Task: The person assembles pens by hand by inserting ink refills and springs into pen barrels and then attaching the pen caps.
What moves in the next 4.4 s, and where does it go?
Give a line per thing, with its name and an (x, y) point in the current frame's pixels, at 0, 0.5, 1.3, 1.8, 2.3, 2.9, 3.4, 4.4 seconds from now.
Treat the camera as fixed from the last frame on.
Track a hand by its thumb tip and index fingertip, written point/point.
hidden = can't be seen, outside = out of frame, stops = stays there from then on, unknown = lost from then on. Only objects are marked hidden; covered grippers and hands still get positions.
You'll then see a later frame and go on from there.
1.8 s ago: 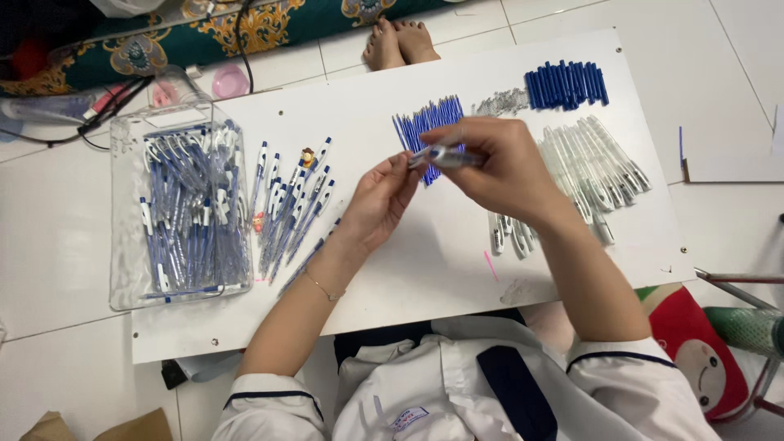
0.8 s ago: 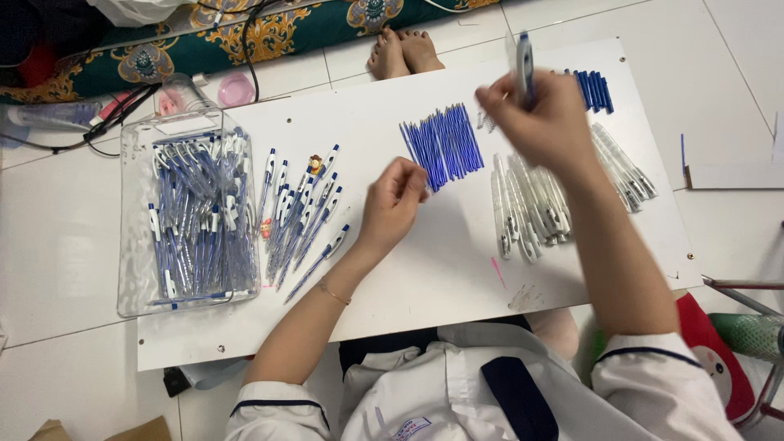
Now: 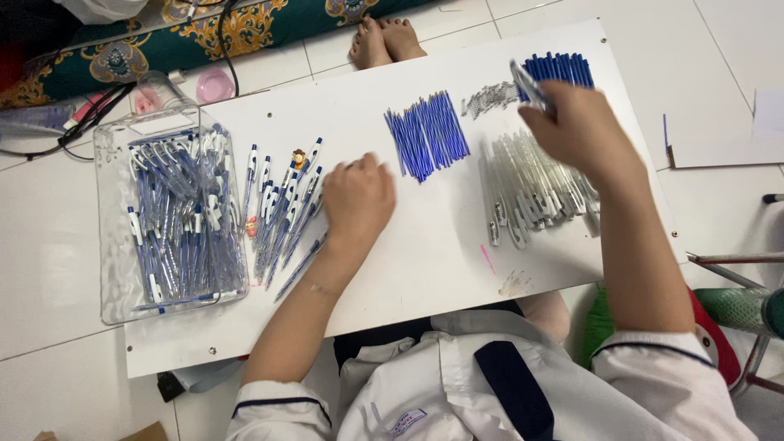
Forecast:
blue and white click pen: (532, 91) (530, 160) (455, 200) (445, 231) (472, 160) (588, 28) (571, 23) (503, 107)
clear pen barrel with white clip: (300, 267) (325, 240) (368, 194) (376, 192) (387, 204) (397, 208) (428, 203) (461, 115)
dark blue pen plunger: hidden hidden (363, 140) (373, 145) (409, 167) (549, 58) hidden hidden
left hand: (385, 166)/(373, 171) (329, 232)/(324, 227) (362, 177)/(378, 141) (373, 181)/(381, 151) (393, 197)/(414, 173) (402, 183)/(423, 163) (402, 171)/(404, 162) (417, 188)/(430, 178)
right hand: (525, 115)/(535, 126) (527, 183)/(539, 154) (399, 191)/(396, 194) (385, 205)/(387, 202) (409, 164)/(402, 159) (553, 49)/(552, 64) (573, 46)/(573, 59) (451, 107)/(448, 107)

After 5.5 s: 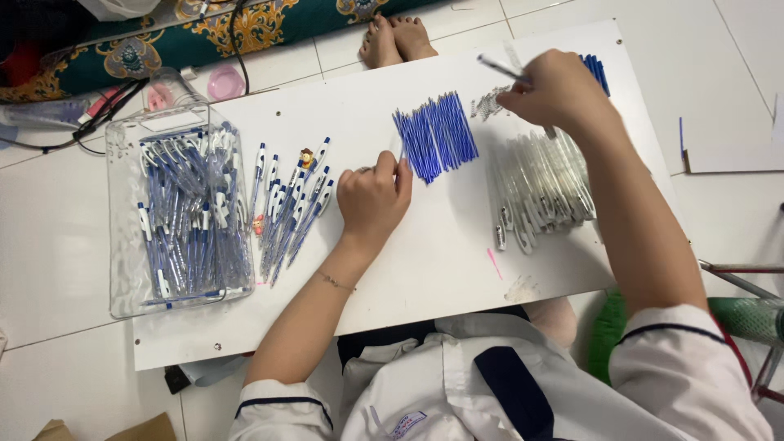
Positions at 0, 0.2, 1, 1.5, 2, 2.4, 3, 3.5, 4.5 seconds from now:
blue and white click pen: (506, 72) (495, 73) (572, 141) (574, 138) (588, 116) (495, 170) (476, 200) (455, 230) (495, 144)
clear pen barrel with white clip: (529, 88) (514, 82) hidden hidden hidden hidden hidden hidden hidden
clear pen barrel with white clip: (311, 223) (311, 223) hidden hidden (369, 167) (388, 174) (395, 178) (395, 180) (423, 201)
dark blue pen plunger: hidden hidden hidden hidden (368, 139) (368, 128) (379, 133) (393, 136) (444, 171)
left hand: (403, 160)/(392, 172) (405, 159)/(396, 171) (347, 207)/(332, 195) (332, 221)/(329, 198) (373, 178)/(379, 153) (398, 179)/(382, 145) (406, 181)/(391, 149) (409, 182)/(400, 155) (427, 213)/(436, 189)
right hand: (502, 98)/(521, 115) (494, 98)/(518, 109) (569, 157)/(591, 182) (576, 152)/(583, 172) (578, 121)/(590, 157) (434, 171)/(428, 148) (406, 185)/(409, 178) (402, 188)/(396, 188) (442, 149)/(438, 162)

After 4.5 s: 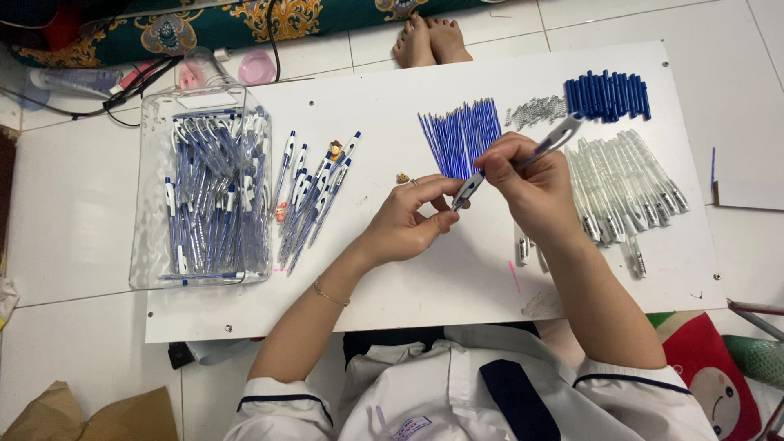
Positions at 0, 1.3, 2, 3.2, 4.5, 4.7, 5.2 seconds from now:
blue and white click pen: (539, 149) (616, 118) (647, 39) (544, 104) (581, 63) (482, 143) (468, 150)
clear pen barrel with white clip: (462, 198) (456, 231) (443, 226) (487, 115) (571, 72) (489, 133) (523, 112)
dark blue pen plunger: (483, 172) (523, 155) hidden hidden hidden hidden hidden
thin blue ink refill: hidden hidden hidden (440, 165) (428, 146) (425, 144) hidden
left hand: (459, 213)/(471, 189) (463, 235)/(487, 184) (451, 185)/(449, 180) (436, 169)/(451, 167) (423, 167)/(423, 177) (418, 167)/(413, 181) (439, 165)/(429, 165)
right hand: (484, 149)/(477, 162) (547, 113)/(533, 134) (617, 55)/(629, 64) (493, 107)/(487, 106) (547, 66)/(537, 84) (490, 153)/(486, 139) (490, 156)/(488, 143)

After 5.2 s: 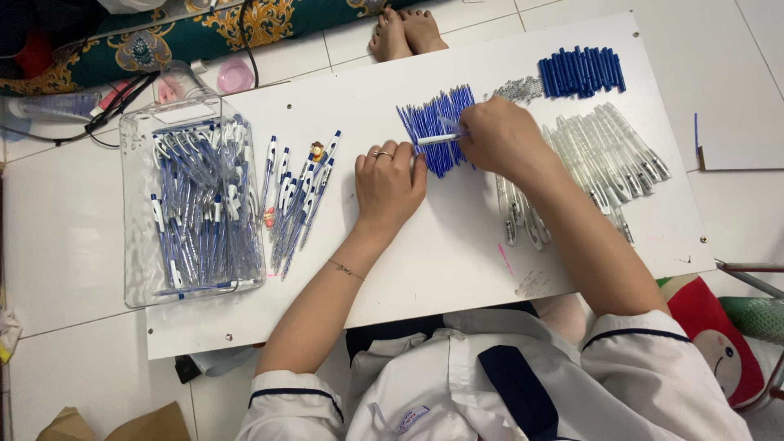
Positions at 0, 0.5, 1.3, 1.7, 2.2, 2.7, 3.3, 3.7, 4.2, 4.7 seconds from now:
blue and white click pen: (448, 138) (514, 68) (564, 150) (574, 136) (498, 145) (482, 188) (522, 158) (525, 127) (590, 87) (650, 15)
clear pen barrel with white clip: (498, 95) (529, 72) hidden hidden hidden hidden hidden hidden hidden hidden
clear pen barrel with white clip: hidden hidden hidden hidden (388, 154) (403, 173) (411, 165) (431, 182) (428, 181) (469, 181)
dark blue pen plunger: hidden hidden hidden hidden (393, 108) (405, 125) (432, 147) (459, 158) (516, 126) hidden
left hand: (420, 156)/(411, 157) (425, 157)/(422, 140) (333, 193)/(335, 181) (340, 177)/(340, 162) (391, 159)/(385, 127) (404, 172)/(405, 137) (414, 175)/(417, 142) (428, 189)/(444, 163) (428, 186)/(442, 171) (422, 168)/(419, 173)
right hand: (471, 142)/(467, 129) (533, 91)/(546, 99) (573, 168)/(586, 172) (576, 159)/(592, 122) (481, 148)/(442, 142) (425, 174)/(427, 173) (486, 140)/(458, 140) (466, 135)/(466, 142) (529, 88)/(520, 74) (596, 27)/(601, 32)

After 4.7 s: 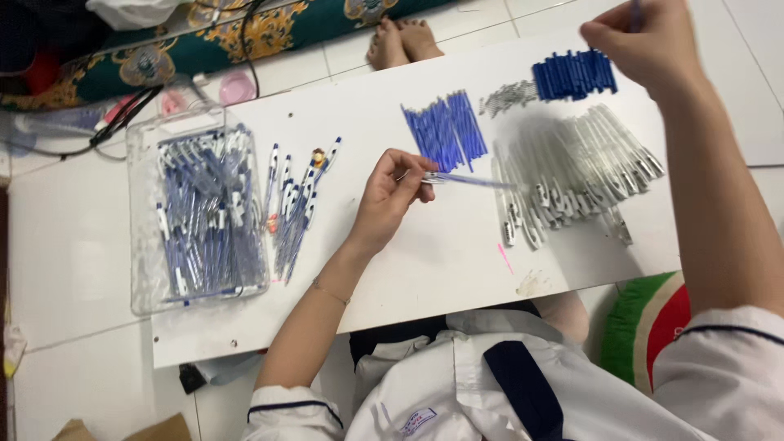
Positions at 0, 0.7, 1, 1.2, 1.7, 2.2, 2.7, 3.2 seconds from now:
blue and white click pen: (636, 15) (605, 25) (447, 173) (469, 134) (537, 117) (510, 133) (480, 92) (550, 84)
clear pen barrel with white clip: (466, 180) (425, 152) (438, 148) (457, 112) (500, 95) (488, 121) (489, 82) (552, 70)
thin blue ink refill: hidden hidden hidden (440, 175) (452, 172) (449, 166) (407, 157) hidden
left hand: (419, 168)/(416, 174) (400, 166)/(410, 163) (415, 171)/(430, 165) (431, 184)/(448, 175) (436, 193)/(454, 194) (434, 192)/(450, 192) (405, 165)/(399, 183) (412, 165)/(407, 149)
right hand: (585, 28)/(590, 33) (563, 47)/(557, 45) (426, 167)/(423, 158) (438, 129)/(442, 137) (481, 98)/(480, 112) (459, 140)/(455, 143) (489, 104)/(512, 119) (563, 103)/(572, 123)

